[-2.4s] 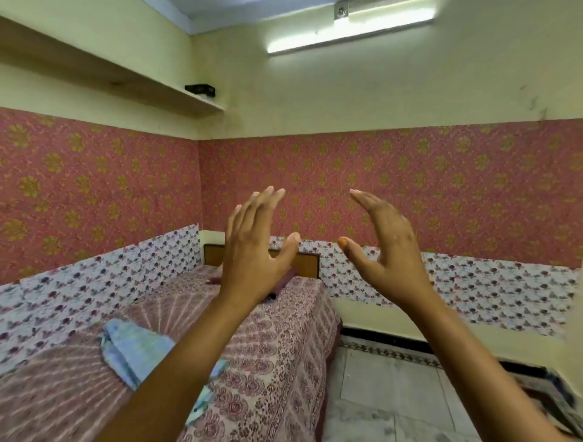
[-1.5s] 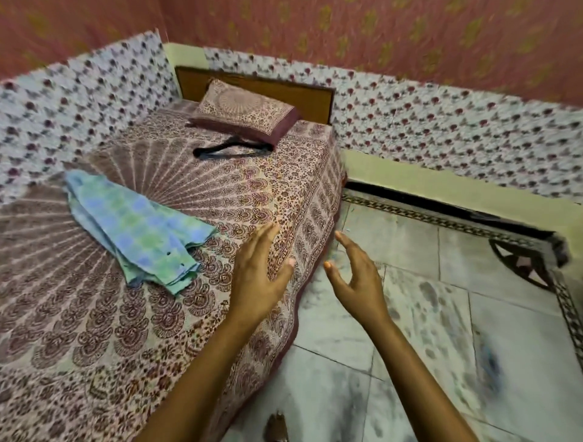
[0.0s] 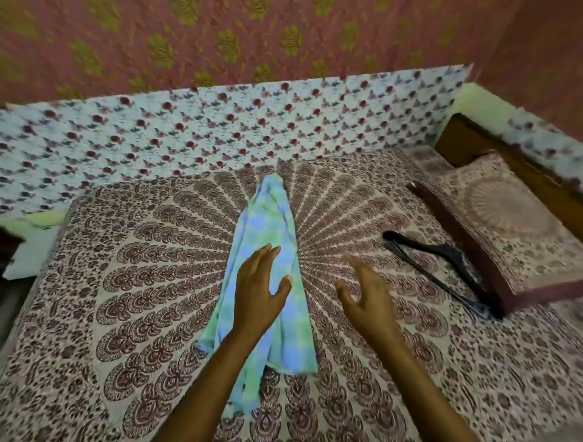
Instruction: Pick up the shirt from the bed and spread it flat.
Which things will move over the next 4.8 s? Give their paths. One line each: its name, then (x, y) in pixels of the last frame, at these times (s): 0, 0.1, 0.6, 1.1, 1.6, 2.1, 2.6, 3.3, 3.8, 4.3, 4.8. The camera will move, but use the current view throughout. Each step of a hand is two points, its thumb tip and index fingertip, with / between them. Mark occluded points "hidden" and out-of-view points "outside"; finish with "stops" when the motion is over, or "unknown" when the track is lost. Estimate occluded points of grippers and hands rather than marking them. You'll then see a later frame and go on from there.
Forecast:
blue and green plaid shirt: (281, 269) (281, 269) (281, 269) (263, 257) (267, 254) (266, 242) (263, 233) (349, 283) outside (324, 292) (302, 266)
left hand: (288, 273)/(279, 249) (274, 251)/(266, 232) (255, 216)/(251, 210) (246, 199)/(247, 199) (256, 200)/(255, 200) (262, 174)/(265, 181) (256, 160)/(255, 162) outside unknown
right hand: (335, 280)/(346, 250) (319, 257)/(328, 231) (282, 214)/(284, 207) (261, 205)/(260, 196) (265, 190)/(267, 195) (289, 178)/(287, 177) (293, 163)/(297, 165) outside unknown

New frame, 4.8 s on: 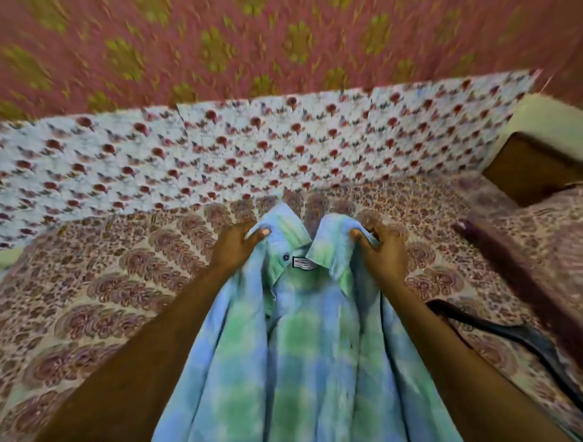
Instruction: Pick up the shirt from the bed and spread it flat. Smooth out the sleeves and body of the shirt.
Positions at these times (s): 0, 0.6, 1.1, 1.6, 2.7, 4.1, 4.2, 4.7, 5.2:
blue and green plaid shirt: (305, 374) (302, 413) (306, 403) (283, 440) outside outside outside outside outside
left hand: (271, 230)/(267, 235) (268, 366)/(267, 348) (213, 419)/(221, 402) outside outside outside outside outside outside
right hand: (353, 226)/(361, 232) (327, 382)/(329, 363) outside/(283, 431) outside outside outside outside outside outside

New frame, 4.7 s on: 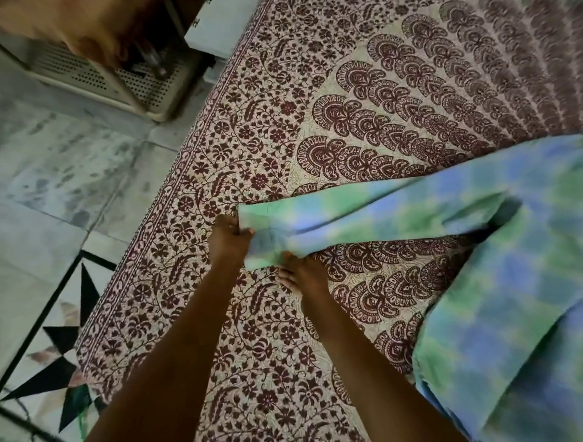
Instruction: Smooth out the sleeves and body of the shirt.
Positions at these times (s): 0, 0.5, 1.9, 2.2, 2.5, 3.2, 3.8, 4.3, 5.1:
blue and green plaid shirt: (527, 278) (551, 288) (553, 285) (560, 292) outside outside outside outside outside
left hand: (250, 230)/(238, 224) (231, 234)/(216, 233) (242, 225)/(220, 220) (224, 225)/(208, 218) (295, 246)/(292, 235) (456, 428)/(458, 376) (498, 370)/(471, 358) (388, 372)/(403, 357) (359, 359)/(368, 348)
right hand: (281, 257)/(285, 263) (315, 238)/(321, 242) (361, 244)/(358, 235) (354, 254)/(353, 237) (410, 286)/(410, 263) (531, 431)/(541, 407) (511, 365)/(485, 364) (569, 405)/outside (548, 430)/outside

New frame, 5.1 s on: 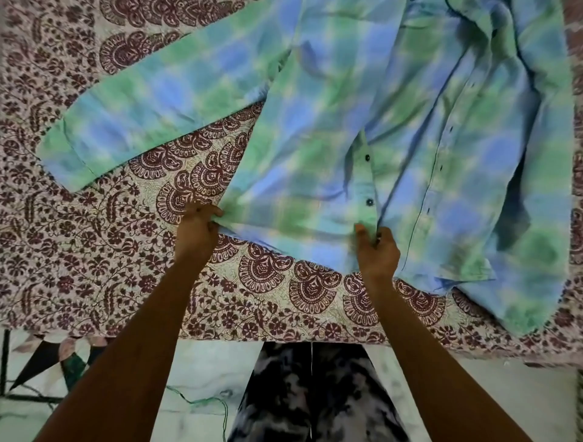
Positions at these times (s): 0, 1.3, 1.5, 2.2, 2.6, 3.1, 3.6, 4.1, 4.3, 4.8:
blue and green plaid shirt: (387, 123) (403, 119) (409, 103) (404, 107) (399, 98) (393, 110) (402, 108) (403, 101) (402, 103) (394, 113)
left hand: (207, 224)/(217, 214) (280, 68)/(286, 69) (314, 54)/(310, 38) outside outside outside (341, 49)/(342, 46) (243, 217)/(242, 205) (242, 223)/(232, 203) (223, 238)/(227, 235)
right hand: (361, 221)/(367, 236) (363, 113)/(356, 118) (376, 75)/(363, 84) outside outside outside (379, 88)/(385, 71) (353, 233)/(376, 210) (354, 245)/(367, 241) (360, 268)/(361, 267)

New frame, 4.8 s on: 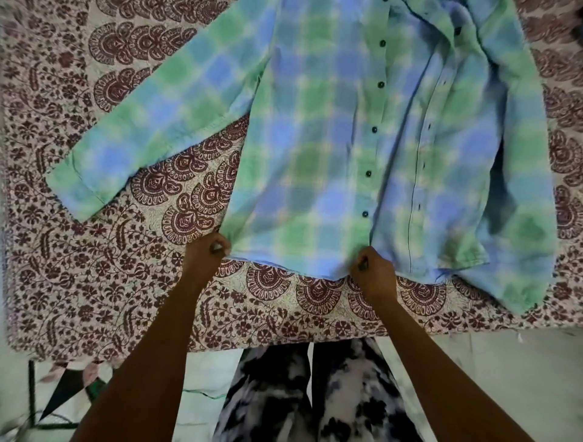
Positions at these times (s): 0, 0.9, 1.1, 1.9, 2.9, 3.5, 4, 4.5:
blue and green plaid shirt: (373, 118) (395, 117) (404, 116) (499, 129) (411, 119) (430, 86) (418, 86) (414, 103)
left hand: (228, 253)/(231, 250) (404, 225)/(392, 224) (425, 239)/(403, 220) (576, 209)/(556, 226) (487, 88)/(498, 80) outside outside outside
right hand: (361, 267)/(361, 265) (421, 286)/(442, 249) (454, 263)/(481, 241) outside (574, 138)/(579, 128) outside/(576, 18) (541, 47)/(548, 34) (551, 86)/(556, 80)

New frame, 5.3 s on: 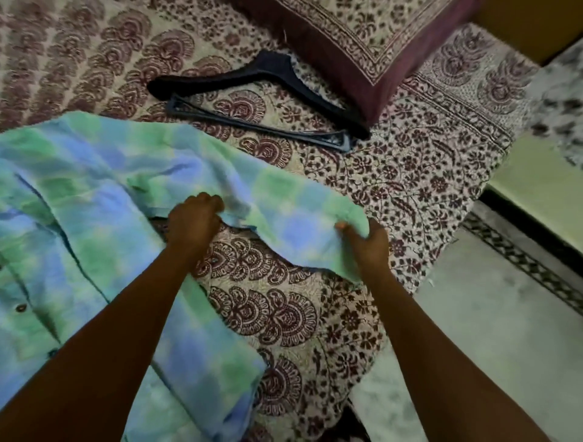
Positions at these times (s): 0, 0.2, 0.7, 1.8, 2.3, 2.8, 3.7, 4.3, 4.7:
blue and green plaid shirt: (64, 292) (62, 283) (55, 301) (55, 330) (50, 334) (39, 342) (31, 358) (52, 349) (67, 316)
left hand: (213, 219)/(216, 210) (221, 210)/(219, 202) (227, 205)/(221, 180) (175, 395)/(149, 384) outside outside outside (7, 304)/(8, 299) outside
right hand: (342, 224)/(350, 226) (381, 194)/(390, 196) (339, 199)/(355, 173) (205, 399)/(208, 326) (236, 400)/(230, 358) (258, 377)/(227, 364) (205, 410)/(202, 364) (70, 276)/(65, 251) (54, 210)/(53, 187)

